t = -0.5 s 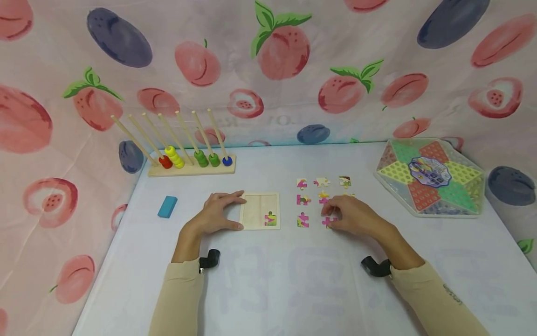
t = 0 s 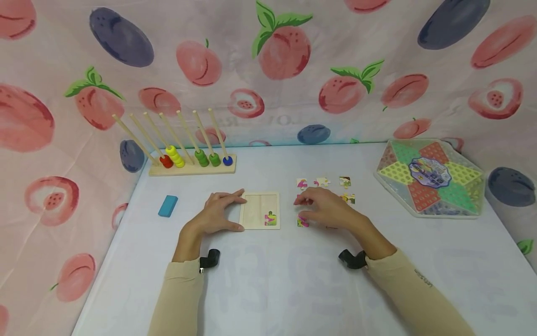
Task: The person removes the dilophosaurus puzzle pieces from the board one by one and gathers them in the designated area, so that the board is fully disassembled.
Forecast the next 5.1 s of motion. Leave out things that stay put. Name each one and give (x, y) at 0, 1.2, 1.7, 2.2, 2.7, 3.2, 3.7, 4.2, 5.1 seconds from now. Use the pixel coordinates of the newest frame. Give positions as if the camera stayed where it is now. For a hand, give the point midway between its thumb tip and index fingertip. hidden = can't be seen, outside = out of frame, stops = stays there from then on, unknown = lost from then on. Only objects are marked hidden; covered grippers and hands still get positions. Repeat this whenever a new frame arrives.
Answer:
pink and green corner puzzle piece: (270, 219) (272, 218) (273, 218) (273, 218) (274, 214) (312, 189) (355, 202) (357, 217) hidden
right hand: (300, 211) (269, 224) (270, 227) (270, 226) (273, 217) (308, 193) (349, 206) (353, 220) unknown

